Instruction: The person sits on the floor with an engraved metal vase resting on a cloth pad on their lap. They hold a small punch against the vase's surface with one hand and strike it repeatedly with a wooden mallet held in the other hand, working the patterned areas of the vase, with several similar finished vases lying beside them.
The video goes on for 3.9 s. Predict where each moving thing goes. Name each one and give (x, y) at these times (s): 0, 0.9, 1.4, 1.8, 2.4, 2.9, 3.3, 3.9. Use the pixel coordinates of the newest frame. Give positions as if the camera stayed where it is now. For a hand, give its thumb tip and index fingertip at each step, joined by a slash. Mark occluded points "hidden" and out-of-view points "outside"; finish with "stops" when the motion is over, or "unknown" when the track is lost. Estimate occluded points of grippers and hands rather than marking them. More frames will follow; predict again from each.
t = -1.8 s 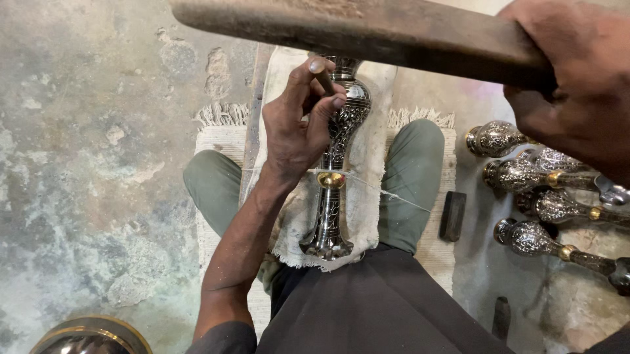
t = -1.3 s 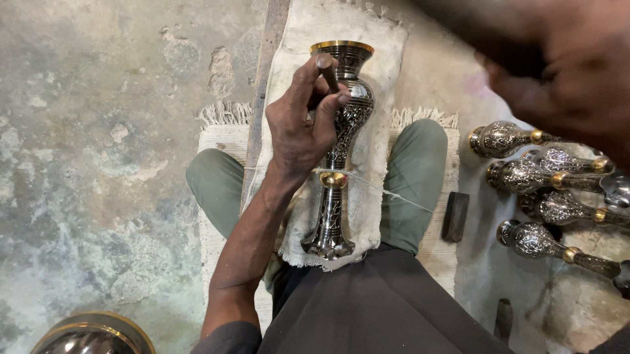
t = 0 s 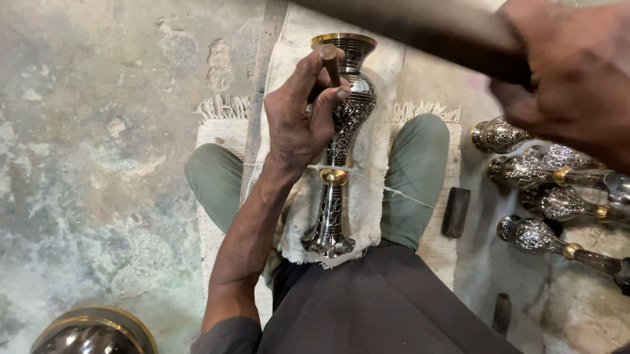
wooden mallet stick: (428, 28) (400, 58) (528, 48) (502, 47) (383, 68) (385, 56) (390, 57) (399, 66)
small metal punch: (333, 67) (343, 82) (340, 82) (338, 88) (341, 88) (344, 89) (349, 88) (348, 93)
left hand: (339, 85)/(325, 48) (350, 90)/(344, 67) (345, 92)/(343, 69) (347, 96)/(339, 73) (345, 98)/(335, 72) (350, 93)/(346, 79) (358, 96)/(352, 85) (354, 95)/(348, 85)
right hand: (494, 79)/(503, 42) (523, 101)/(524, 63) (498, 82)/(520, 46) (505, 84)/(508, 51) (529, 83)/(513, 40) (522, 86)/(503, 32) (527, 87)/(514, 37) (533, 80)/(521, 40)

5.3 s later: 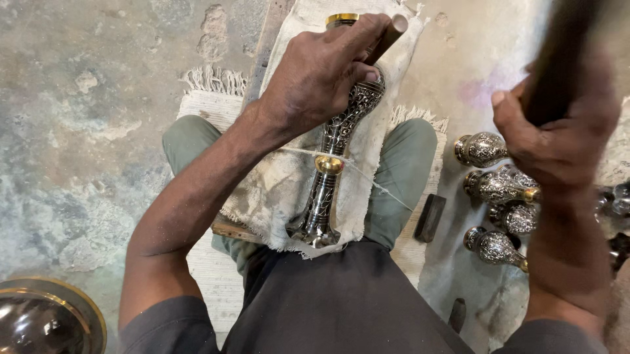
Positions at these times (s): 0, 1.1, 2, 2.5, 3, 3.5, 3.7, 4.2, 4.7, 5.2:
wooden mallet stick: (563, 54) (466, 47) (501, 48) (578, 44) (534, 48) (548, 43) (515, 45) (541, 46) (461, 43) (433, 54)
small metal punch: (385, 43) (390, 49) (392, 46) (401, 53) (403, 55) (402, 60) (402, 61) (387, 54) (384, 59) (379, 64)
left hand: (375, 69)/(391, 24) (383, 77)/(396, 26) (385, 79)/(394, 25) (384, 74)/(405, 33) (385, 74)/(413, 37) (383, 82)/(415, 42) (379, 82)/(413, 43) (373, 74)/(391, 40) (376, 84)/(387, 48) (368, 80)/(386, 49)
right hand: (510, 90)/(547, 59) (514, 91)/(520, 76) (530, 105)/(570, 74) (528, 103)/(570, 64) (529, 109)/(558, 81) (517, 108)/(551, 75) (522, 112)/(556, 69) (518, 108)/(555, 75) (519, 101)/(542, 66) (520, 111)/(530, 82)

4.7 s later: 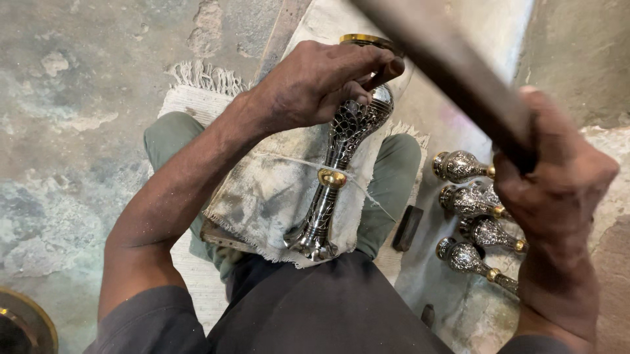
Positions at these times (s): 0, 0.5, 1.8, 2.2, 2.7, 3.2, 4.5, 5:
wooden mallet stick: (453, 69) (426, 76) (440, 98) (281, 76) (308, 86) (366, 97) (391, 89) (373, 92)
small metal punch: (383, 76) (376, 79) (323, 99) hidden hidden hidden (330, 99) (330, 106)
left hand: (372, 98)/(387, 65) (364, 93)/(385, 66) (329, 105)/(324, 86) (316, 99)/(322, 76) (325, 103)/(319, 82) (327, 104)/(324, 78) (334, 103)/(338, 92) (336, 111)/(339, 95)
right hand: (500, 127)/(524, 99) (499, 136)/(511, 112) (454, 154)/(479, 122) (454, 138)/(480, 110) (463, 136)/(483, 118) (472, 125)/(495, 118) (467, 151)/(487, 134) (464, 148)/(479, 130)

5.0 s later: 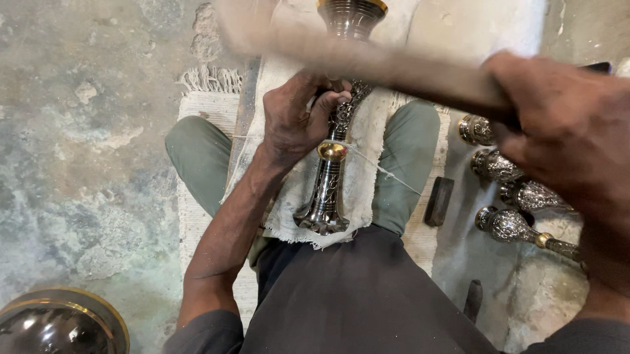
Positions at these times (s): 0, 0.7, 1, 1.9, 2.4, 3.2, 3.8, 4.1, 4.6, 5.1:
wooden mallet stick: (374, 61) (369, 66) (361, 58) (430, 50) (559, 61) (469, 59) (416, 65) (489, 59) (404, 72) (443, 70)
small metal punch: (333, 85) hidden hidden (362, 74) (356, 79) (366, 83) (363, 89) (365, 86) (359, 90) (363, 91)
left hand: (340, 90)/(339, 72) (338, 91)/(337, 75) (339, 92)/(338, 84) (357, 89)/(358, 59) (350, 88)/(360, 55) (353, 95)/(361, 62) (344, 92)/(362, 71) (348, 96)/(363, 72) (340, 91)/(360, 77) (341, 97)/(362, 82)
right hand: (484, 104)/(496, 79) (489, 104)/(485, 61) (478, 96)/(477, 36) (494, 98)/(496, 69) (497, 118)/(521, 99) (502, 93)/(526, 85) (503, 99)/(523, 97) (502, 101)/(534, 99) (504, 100)/(509, 71) (493, 111)/(503, 90)

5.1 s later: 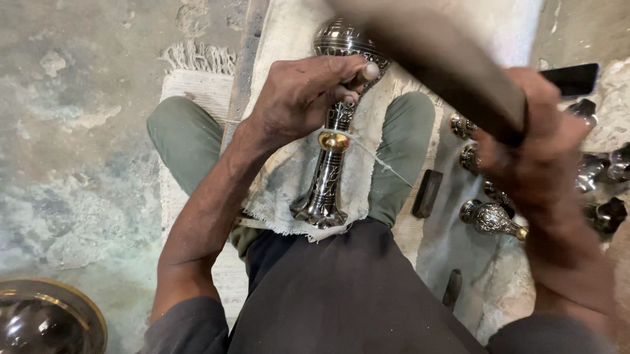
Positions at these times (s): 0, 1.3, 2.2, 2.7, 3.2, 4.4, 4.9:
wooden mallet stick: (443, 61) (498, 77) (418, 72) (532, 65) (480, 62) (488, 73) (521, 69)
small metal punch: (361, 79) (365, 89) (368, 89) (369, 80) (361, 80) (375, 84) (378, 86)
left hand: (338, 84)/(361, 69) (358, 108)/(371, 74) (367, 106)/(371, 74) (352, 93)/(372, 68) (359, 98)/(370, 66) (359, 98)/(379, 69) (359, 103)/(384, 73)
right hand: (489, 106)/(501, 86) (522, 115)/(529, 102) (506, 122)/(503, 99) (501, 118)/(531, 111) (498, 105)/(512, 81) (484, 122)/(508, 130) (484, 120)/(498, 129)

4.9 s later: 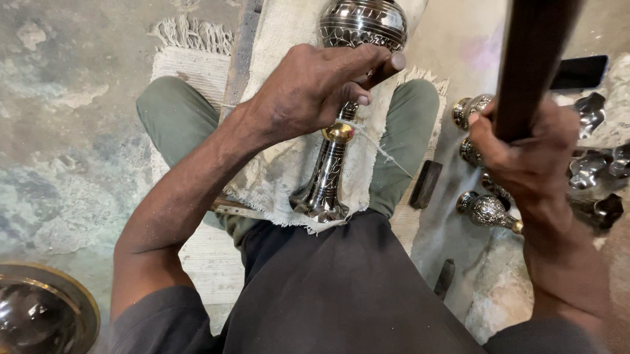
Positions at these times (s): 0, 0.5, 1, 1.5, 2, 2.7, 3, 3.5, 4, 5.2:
wooden mallet stick: (532, 59) (429, 62) (483, 60) (414, 92) (546, 67) (271, 239) (319, 166) (522, 77) (410, 54) (493, 58)
small metal punch: (382, 73) (382, 78) (378, 81) (357, 95) (314, 6) (305, 13) (338, 47) (346, 50) hidden (370, 37)
left hand: (362, 90)/(390, 58) (360, 85)/(395, 50) (359, 95)/(377, 71) (346, 94)/(362, 88) (336, 30)/outside (333, 39)/(315, 8) (348, 59)/(349, 25) (348, 62)/(356, 34) (351, 69)/(343, 56) (366, 57)/(376, 14)
right hand: (489, 112)/(502, 121) (492, 112)/(509, 122) (500, 118)/(527, 126) (495, 132)/(508, 138) (465, 136)/(476, 138) (329, 207)/(337, 199) (345, 213)/(346, 189) (481, 113)/(519, 80) (507, 98)/(518, 84) (513, 94)/(531, 86)

